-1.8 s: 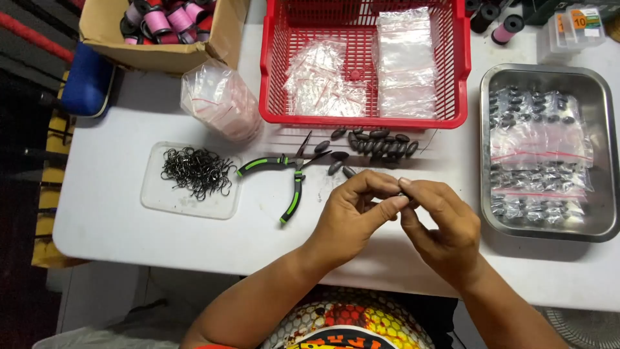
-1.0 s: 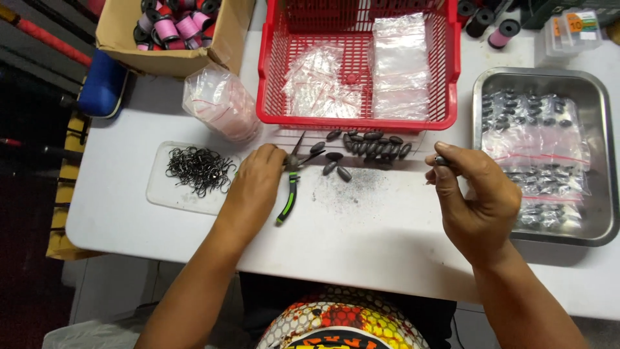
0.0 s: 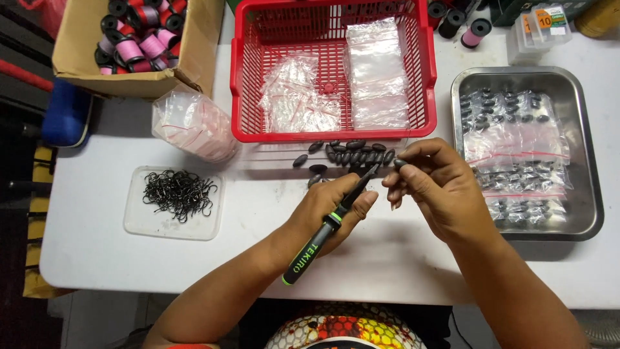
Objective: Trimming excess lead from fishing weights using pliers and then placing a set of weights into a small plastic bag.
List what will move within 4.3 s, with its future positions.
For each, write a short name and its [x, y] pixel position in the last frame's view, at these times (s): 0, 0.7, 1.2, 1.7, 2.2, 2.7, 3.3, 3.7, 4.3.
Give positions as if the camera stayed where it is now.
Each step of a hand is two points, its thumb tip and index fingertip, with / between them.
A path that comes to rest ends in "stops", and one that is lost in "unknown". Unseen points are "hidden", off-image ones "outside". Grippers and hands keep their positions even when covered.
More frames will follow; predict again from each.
oval lead fishing weight: [400, 163] [375, 181] [375, 188] [379, 178] [371, 185] [373, 187] [375, 177] [379, 175] [382, 174]
left hand: [373, 196]/[355, 211] [359, 204]/[350, 211] [358, 212]/[352, 215] [361, 215]/[353, 216] [359, 206]/[354, 214] [362, 207]/[355, 214] [359, 208]/[352, 214] [355, 205]/[349, 213] [356, 204]/[349, 211]
right hand: [407, 171]/[404, 159] [373, 186]/[372, 177] [367, 190]/[365, 183] [372, 182]/[374, 172] [367, 191]/[363, 179] [364, 191]/[361, 179] [374, 178]/[374, 171] [383, 172]/[376, 167] [383, 178]/[378, 166]

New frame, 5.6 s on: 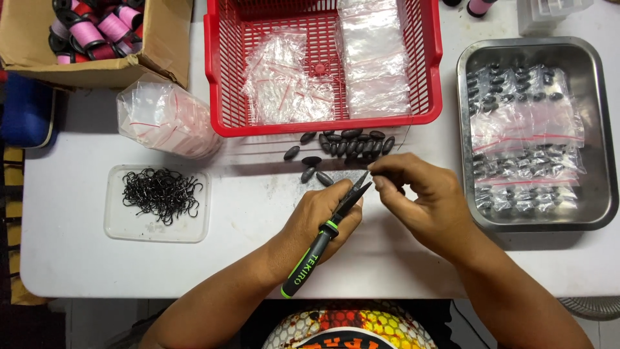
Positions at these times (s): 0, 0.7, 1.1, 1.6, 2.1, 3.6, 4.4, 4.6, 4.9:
green and black pliers: [328, 230] [331, 231] [329, 229] [329, 231] [332, 232] [312, 211] [332, 231] stops
oval lead fishing weight: [375, 174] [373, 192] [381, 169] [370, 184] [371, 192] [370, 183] [369, 174] [370, 180] [371, 179]
left hand: [358, 208]/[348, 214] [360, 210]/[349, 215] [357, 207]/[349, 213] [360, 209]/[350, 215] [364, 209]/[354, 215] [360, 183]/[335, 198] [366, 211]/[353, 213] [364, 215]/[351, 215] [363, 218]/[353, 217]
right hand: [378, 177]/[370, 167] [357, 194]/[355, 185] [388, 168]/[378, 162] [366, 190]/[356, 174] [363, 194]/[353, 182] [376, 176]/[362, 177] [368, 177]/[362, 166] stops

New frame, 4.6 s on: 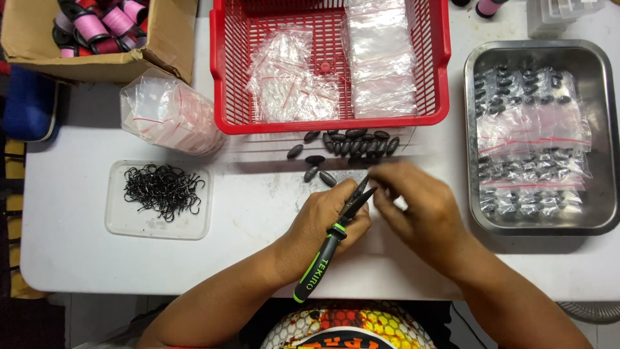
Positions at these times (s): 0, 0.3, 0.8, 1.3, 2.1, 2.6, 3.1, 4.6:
green and black pliers: [337, 232] [338, 233] [333, 231] [319, 216] [337, 231] [339, 231] [337, 230] [322, 214]
oval lead fishing weight: [376, 179] [377, 179] [389, 168] [372, 187] [377, 178] [376, 192] [376, 193] [378, 178]
left hand: [368, 214]/[355, 214] [367, 218]/[357, 217] [364, 211]/[351, 214] [368, 188]/[342, 198] [377, 211]/[359, 214] [371, 212]/[360, 215] [367, 214]/[357, 217] [371, 187]/[344, 196]
right hand: [372, 184]/[365, 170] [376, 181]/[369, 170] [391, 174]/[385, 162] [375, 184]/[364, 178] [377, 184]/[374, 167] [367, 196]/[362, 183] [365, 197]/[363, 191] [384, 167]/[371, 177]

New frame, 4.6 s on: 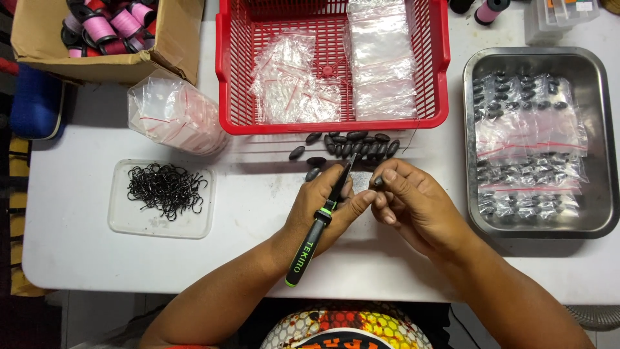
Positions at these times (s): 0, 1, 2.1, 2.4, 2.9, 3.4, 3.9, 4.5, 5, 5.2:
green and black pliers: [324, 215] [320, 211] [338, 231] [335, 231] [336, 232] [317, 214] [322, 214] [328, 222] [334, 228] [335, 230]
left hand: [371, 189]/[345, 198] [363, 182]/[344, 201] [368, 215]/[357, 216] [370, 214]/[357, 217] [368, 213]/[356, 219] [358, 180]/[342, 200] [370, 187]/[343, 200] [365, 202]/[351, 209] [364, 212]/[353, 215] [365, 212]/[352, 216]
right hand: [384, 170]/[372, 179] [384, 179]/[369, 179] [371, 188]/[366, 177] [377, 183]/[375, 173] [367, 193]/[370, 184] [376, 175]/[370, 186] [375, 178]/[367, 189] [378, 178]/[371, 175] [367, 189]/[361, 178] [371, 185]/[365, 174]

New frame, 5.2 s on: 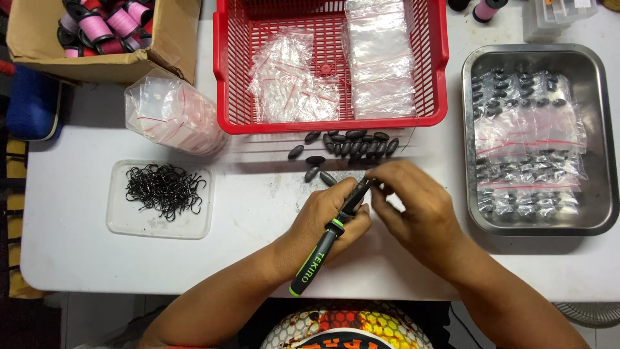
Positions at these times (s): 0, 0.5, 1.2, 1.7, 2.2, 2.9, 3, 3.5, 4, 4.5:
green and black pliers: [335, 228] [337, 228] [338, 228] [316, 209] [321, 209] [321, 211] [321, 212] [320, 214] [337, 227] [340, 228]
left hand: [365, 210]/[352, 213] [368, 210]/[356, 211] [366, 214]/[361, 213] [357, 174]/[343, 194] [371, 185]/[343, 196] [371, 188]/[344, 196] [372, 190]/[343, 197] [379, 202]/[344, 198] [393, 231]/[354, 213] [397, 242]/[355, 214]
right hand: [371, 183]/[365, 171] [364, 191]/[363, 184] [363, 192]/[365, 191] [378, 175]/[374, 187] [378, 172]/[375, 186] [379, 176]/[370, 187] [379, 177]/[370, 186] [385, 180]/[376, 175] [377, 177]/[373, 169] [378, 178]/[375, 175]

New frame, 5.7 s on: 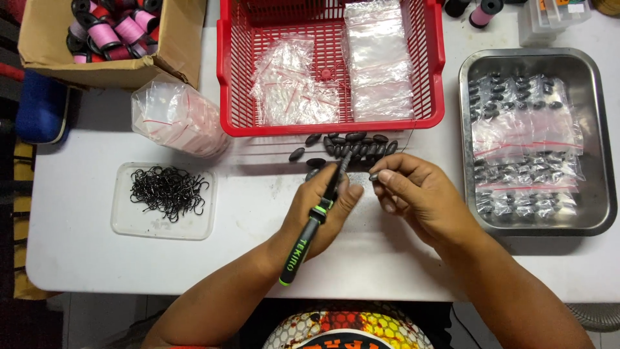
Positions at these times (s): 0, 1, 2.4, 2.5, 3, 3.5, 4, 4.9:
green and black pliers: [318, 214] [320, 210] [337, 228] [337, 228] [337, 228] [336, 229] [330, 223] [325, 213]
left hand: [364, 182]/[346, 197] [369, 188]/[344, 195] [395, 234]/[355, 211] [395, 236]/[357, 213] [392, 236]/[355, 213] [392, 236]/[355, 213] [380, 211]/[354, 205] [381, 200]/[347, 200]
right hand: [380, 173]/[374, 170] [377, 177]/[366, 180] [371, 184]/[369, 174] [371, 185]/[369, 177] [378, 172]/[379, 166] [367, 183]/[371, 174] [385, 169]/[379, 176] [384, 172]/[376, 179]

